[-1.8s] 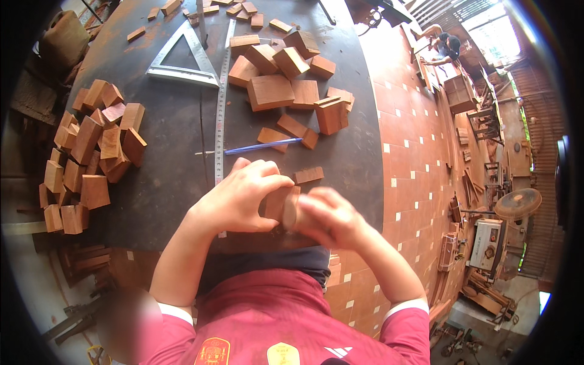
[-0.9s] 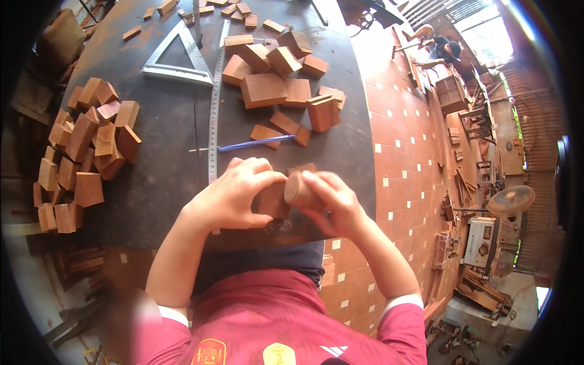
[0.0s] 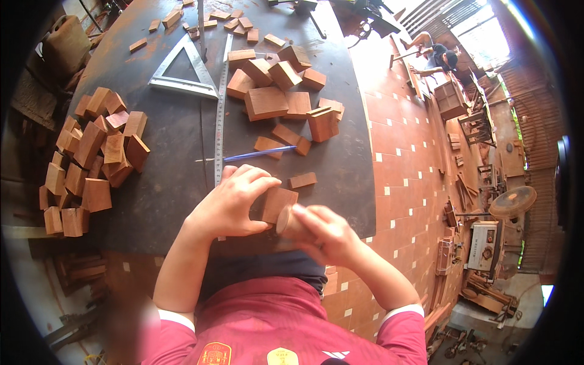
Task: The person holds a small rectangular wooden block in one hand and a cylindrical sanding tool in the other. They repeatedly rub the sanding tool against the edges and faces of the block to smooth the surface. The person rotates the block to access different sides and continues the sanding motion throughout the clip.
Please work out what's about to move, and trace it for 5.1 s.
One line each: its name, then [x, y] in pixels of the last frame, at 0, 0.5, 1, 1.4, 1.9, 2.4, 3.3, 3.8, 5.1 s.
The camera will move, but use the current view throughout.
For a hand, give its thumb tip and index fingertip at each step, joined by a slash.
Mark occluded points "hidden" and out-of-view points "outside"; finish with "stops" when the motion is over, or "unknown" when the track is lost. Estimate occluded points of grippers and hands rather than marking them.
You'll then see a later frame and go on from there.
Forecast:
cylindrical sanding tool: [296, 225] [298, 200] [309, 202] [314, 211] [297, 225] [297, 237] [305, 221] [298, 231] [306, 197]
left hand: [265, 224]/[280, 182] [265, 223]/[276, 188] [267, 224]/[278, 186] [270, 234]/[278, 191] [273, 233]/[287, 199] [274, 233]/[287, 197] [277, 233]/[290, 196] [280, 232]/[289, 198] [274, 230]/[288, 198]
right hand: [298, 240]/[294, 205] [298, 223]/[293, 186] [305, 224]/[307, 187] [302, 233]/[316, 191] [297, 244]/[298, 206] [293, 251]/[299, 216] [287, 223]/[307, 204] [288, 225]/[303, 207] [289, 202]/[307, 189]

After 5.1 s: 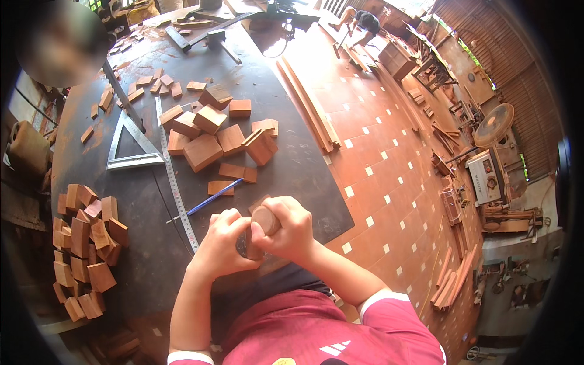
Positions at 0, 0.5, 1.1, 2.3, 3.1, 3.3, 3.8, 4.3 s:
small rectangular wooden block: [252, 245] [248, 240] [246, 241] [241, 237] [247, 233] [242, 234] [234, 235] [244, 233]
cylindrical sanding tool: [266, 221] [263, 256] [270, 224] [264, 216] [262, 252] [267, 224] [261, 233] [266, 248]
left hand: [255, 258]/[255, 226] [253, 258]/[253, 227] [255, 258]/[255, 227] [253, 254]/[243, 217] stops
right hand: [254, 231]/[263, 214] [252, 254]/[260, 236] [258, 230]/[270, 218] [252, 218]/[266, 202] [265, 257]/[270, 223] [267, 242]/[273, 204] [257, 252]/[259, 212] [266, 266]/[260, 231]

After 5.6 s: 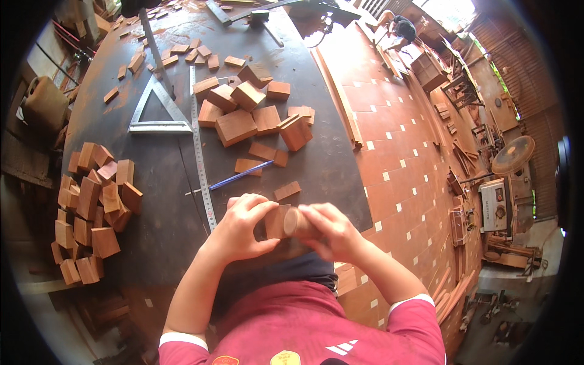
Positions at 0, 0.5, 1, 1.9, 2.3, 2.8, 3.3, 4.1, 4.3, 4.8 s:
cylindrical sanding tool: [301, 224] [304, 237] [304, 229] [304, 217] [305, 214] [301, 212] [306, 226] [308, 216] [313, 223] [310, 230]
left hand: [276, 242]/[276, 206] [276, 241]/[276, 206] [276, 241]/[278, 206] [279, 242]/[281, 206] [281, 243]/[280, 207] [279, 243]/[279, 208] [281, 244]/[281, 208] [281, 244]/[278, 208] [282, 244]/[279, 208] [287, 251]/[280, 199]
right hand: [305, 240]/[300, 208] [304, 254]/[304, 220] [301, 245]/[307, 209] [294, 231]/[313, 195] [294, 223]/[316, 191] [289, 222]/[314, 188] [293, 236]/[317, 204] [298, 224]/[317, 197] [301, 230]/[322, 203] [297, 243]/[320, 208]

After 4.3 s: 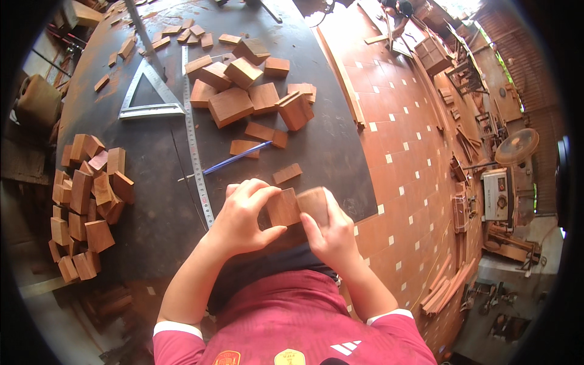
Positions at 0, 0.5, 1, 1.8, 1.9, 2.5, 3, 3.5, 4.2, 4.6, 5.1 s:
small rectangular wooden block: [282, 208] [278, 208] [273, 213] [274, 212] [274, 211] [276, 213] [271, 200] [275, 208] stops
cylindrical sanding tool: [314, 208] [311, 216] [299, 224] [305, 207] [304, 198] [307, 224] [309, 207] [289, 232] [302, 202] [289, 229] [303, 195]
left hand: [281, 231]/[278, 193] [286, 238]/[279, 183] [272, 233]/[276, 195] [275, 229]/[275, 196] [275, 228]/[275, 195] [277, 229]/[275, 195] [284, 229]/[269, 178] [268, 228]/[281, 189] [268, 223]/[279, 188] [275, 226]/[277, 187] [277, 229]/[278, 189]
right hand: [302, 216]/[324, 187] [297, 230]/[322, 192] [289, 237]/[311, 201] [292, 219]/[321, 181] [289, 209]/[318, 172] [291, 233]/[321, 195] [294, 219]/[321, 178] [291, 246]/[293, 208] [299, 226]/[300, 186] [293, 247]/[289, 209] [298, 214]/[305, 174]

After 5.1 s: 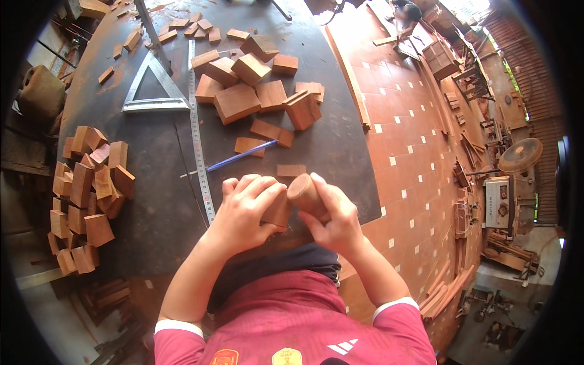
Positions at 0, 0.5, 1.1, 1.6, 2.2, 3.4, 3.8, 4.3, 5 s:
small rectangular wooden block: [277, 209] [279, 206] [285, 213] [276, 219] [275, 219] [270, 214] [272, 212] [270, 205] [273, 221]
cylindrical sanding tool: [308, 196] [295, 226] [335, 199] [299, 209] [294, 202] [297, 223] [288, 239] [285, 231] [300, 207]
left hand: [279, 229]/[283, 189] [277, 228]/[280, 188] [286, 240]/[287, 189] [273, 233]/[281, 192] [270, 231]/[281, 194] [276, 237]/[279, 192] [275, 235]/[279, 195] [267, 225]/[276, 188] [277, 237]/[282, 199]
right hand: [302, 215]/[311, 176] [295, 243]/[297, 205] [324, 221]/[343, 178] [300, 229]/[298, 191] [295, 221]/[291, 181] [295, 244]/[295, 206] [290, 250]/[285, 219] [287, 250]/[283, 212] [297, 223]/[305, 183]

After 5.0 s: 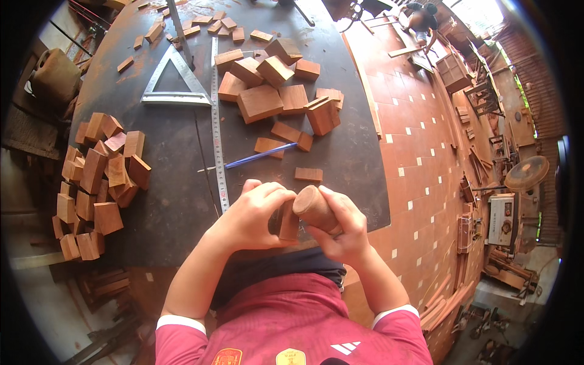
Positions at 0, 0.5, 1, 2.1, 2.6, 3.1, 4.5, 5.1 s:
small rectangular wooden block: [287, 222] [289, 214] [289, 218] [283, 202] [275, 201] [278, 200] [282, 205] [282, 206]
cylindrical sanding tool: [315, 209] [297, 243] [313, 218] [302, 227] [304, 217] [313, 212] [303, 224] [297, 232]
left hand: [289, 238]/[297, 200] [290, 236]/[296, 201] [298, 235]/[301, 193] [284, 213]/[280, 191] [282, 213]/[277, 192] [286, 212]/[275, 189] [289, 227]/[287, 190] [289, 226]/[288, 191]
right hand: [310, 225]/[321, 186] [298, 260]/[297, 223] [306, 233]/[320, 195] [296, 237]/[310, 202] [294, 232]/[312, 196] [300, 226]/[322, 191] [300, 239]/[306, 201] [300, 242]/[301, 203]

